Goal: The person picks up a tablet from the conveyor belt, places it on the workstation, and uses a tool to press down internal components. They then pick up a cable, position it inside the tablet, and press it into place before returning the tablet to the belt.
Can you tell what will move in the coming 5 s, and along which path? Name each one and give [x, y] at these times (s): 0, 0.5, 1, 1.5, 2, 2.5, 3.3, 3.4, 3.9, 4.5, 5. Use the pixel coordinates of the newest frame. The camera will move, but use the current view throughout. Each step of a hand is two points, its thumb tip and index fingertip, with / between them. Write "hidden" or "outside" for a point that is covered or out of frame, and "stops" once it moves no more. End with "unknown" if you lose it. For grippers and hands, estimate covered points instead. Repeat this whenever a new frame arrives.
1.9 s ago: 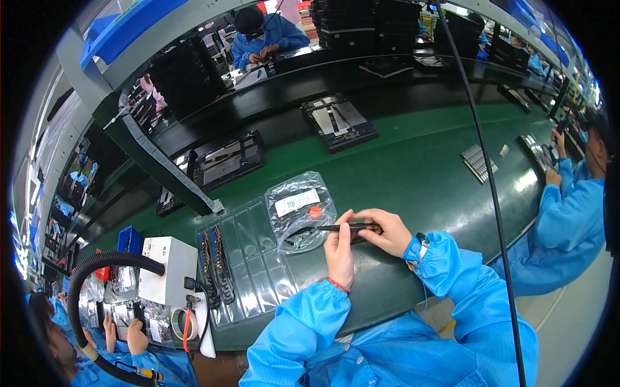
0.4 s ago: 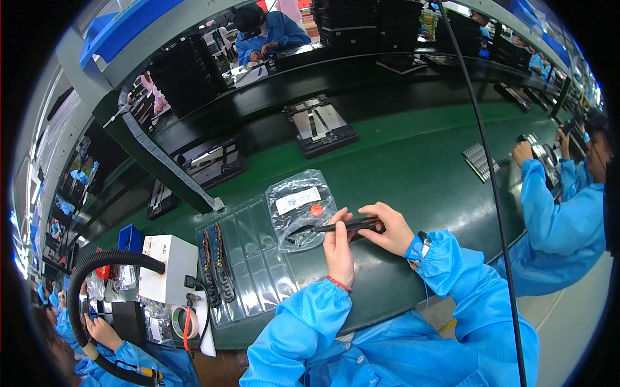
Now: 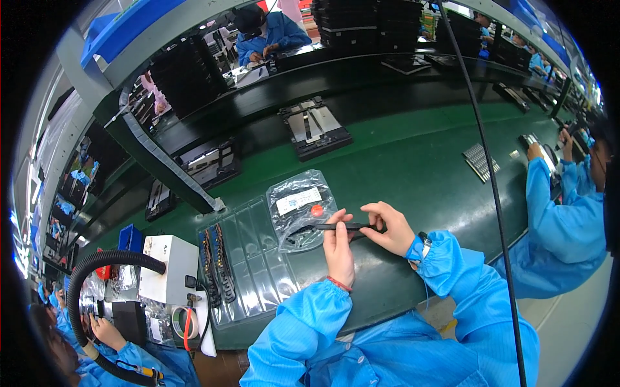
right hand: [365, 230]/[363, 212] [366, 226]/[364, 216] [365, 229]/[362, 221] [365, 231]/[365, 221] [365, 231]/[363, 220] [366, 231]/[359, 222] [369, 229]/[366, 216] [370, 229]/[365, 217] [372, 225]/[366, 215] [376, 224]/[371, 211] [379, 224]/[376, 215]

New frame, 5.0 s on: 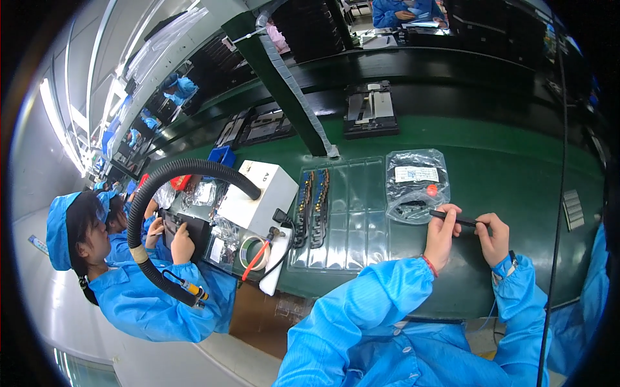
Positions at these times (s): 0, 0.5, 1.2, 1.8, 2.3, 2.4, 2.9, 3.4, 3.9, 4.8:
right hand: [478, 226]/[478, 217] [476, 225]/[477, 215] [474, 227]/[477, 216] [472, 228]/[474, 218] [468, 230]/[471, 216] [464, 230]/[466, 218] [461, 229]/[467, 216] [464, 227]/[468, 217] [463, 229]/[470, 216] [462, 230]/[466, 219]

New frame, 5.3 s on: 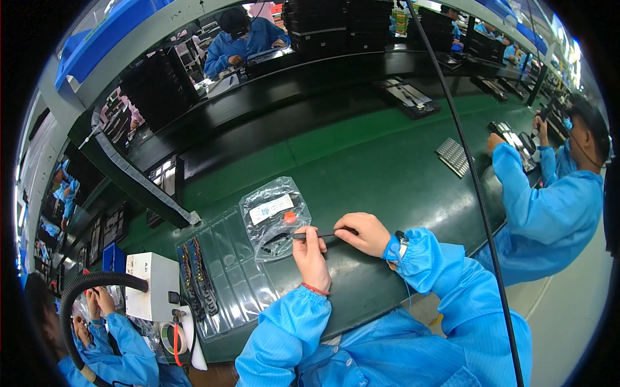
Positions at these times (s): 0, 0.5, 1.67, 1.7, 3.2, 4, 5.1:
black tweezers: [324, 235] [324, 232] [336, 228] [333, 226] hidden hidden [438, 248]
open tablet chassis: [407, 97] [407, 97] [407, 97] [407, 97] [372, 104] [383, 192] [359, 259]
left hand: [308, 228]/[313, 229] [308, 228]/[313, 228] [316, 224]/[320, 224] [319, 223]/[322, 222] [337, 240]/[334, 229] [344, 243]/[345, 235] [340, 330]/[312, 314]
right hand: [336, 234]/[337, 227] [337, 234]/[336, 224] [342, 234]/[341, 223] [345, 231]/[343, 222] [383, 114]/[387, 119] [399, 223]/[403, 228] [428, 255]/[427, 238]

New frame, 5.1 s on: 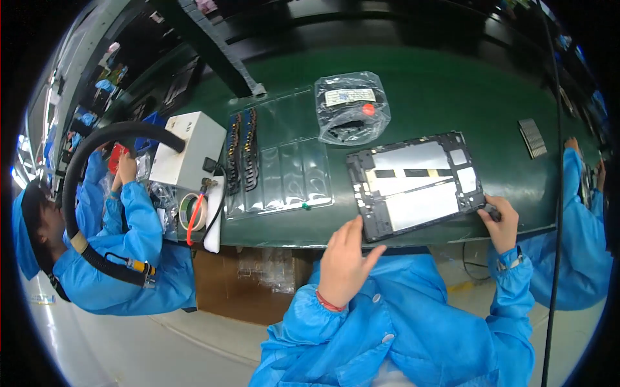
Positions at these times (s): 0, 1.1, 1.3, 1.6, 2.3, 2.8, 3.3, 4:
black tweezers: [491, 211] [374, 114] [369, 122] [366, 121] [369, 120] [382, 127] [384, 130] [456, 230]
open tablet chassis: [416, 186] [391, 188] stops
left hand: [379, 247]/[359, 217] [334, 131]/[342, 114] stops
right hand: [480, 213]/[485, 196] [362, 122]/[358, 114] [359, 127]/[354, 115] [357, 127]/[353, 117] [358, 125]/[354, 117] [367, 135]/[363, 126] [370, 137]/[364, 128] [444, 235]/[440, 219]

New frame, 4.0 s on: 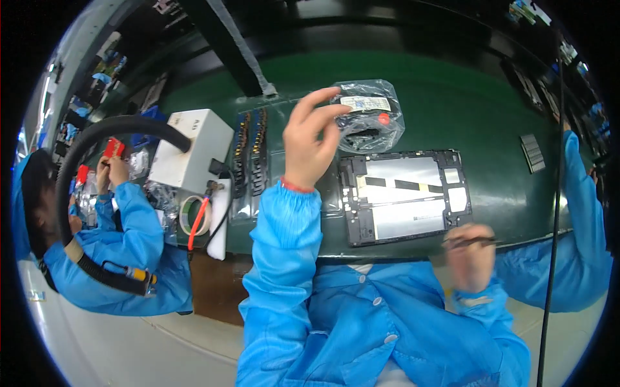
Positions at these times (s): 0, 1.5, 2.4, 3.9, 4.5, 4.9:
black tweezers: [469, 242] [334, 262] [431, 145] [450, 141] [518, 176] [480, 191]
thin black flex cable: hidden hidden hidden hidden [247, 145] [251, 193]
left hand: [325, 123]/[340, 112] [232, 256]/[229, 244] [391, 157]/[399, 148] [286, 152]/[288, 141] [247, 141]/[248, 136] [261, 183]/[265, 171]
right hand: [457, 246]/[455, 231] [317, 274]/[304, 264] [417, 150]/[413, 147] [436, 141]/[432, 140] [502, 171]/[497, 168] [416, 225]/[395, 220]

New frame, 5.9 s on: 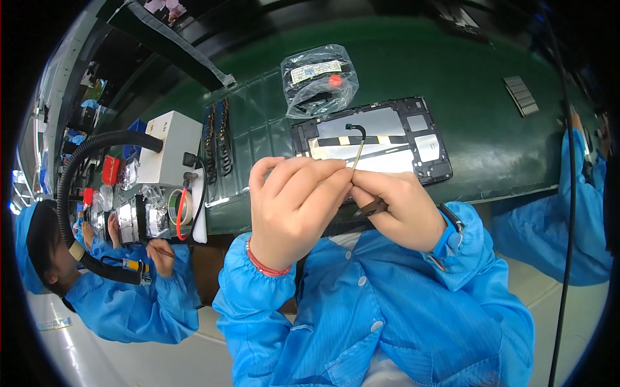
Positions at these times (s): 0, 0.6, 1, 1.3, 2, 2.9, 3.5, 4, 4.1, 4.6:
black tweezers: [371, 208] [360, 221] [378, 236] [370, 238] [374, 242] [436, 222] [449, 110] [377, 134] [376, 136] [428, 112]
thin black flex cable: [358, 155] [345, 163] [352, 215] [341, 221] [334, 226] [384, 202] [368, 142] [358, 111] [358, 111] [385, 118]
left hand: [337, 187]/[342, 172] [317, 191]/[322, 178] [237, 258]/[235, 254] [241, 261]/[238, 263] [308, 222]/[305, 211] [255, 188]/[252, 185] [302, 149]/[303, 131] [340, 110]/[355, 88] [340, 111]/[354, 85] [345, 118]/[366, 92]
right hand: [357, 200]/[358, 192] [346, 201]/[337, 190] [363, 228]/[343, 209] [348, 233]/[328, 217] [347, 245]/[329, 220] [397, 204]/[397, 195] [428, 107]/[422, 97] [378, 121]/[369, 111] [380, 123]/[370, 112] [407, 100]/[404, 92]

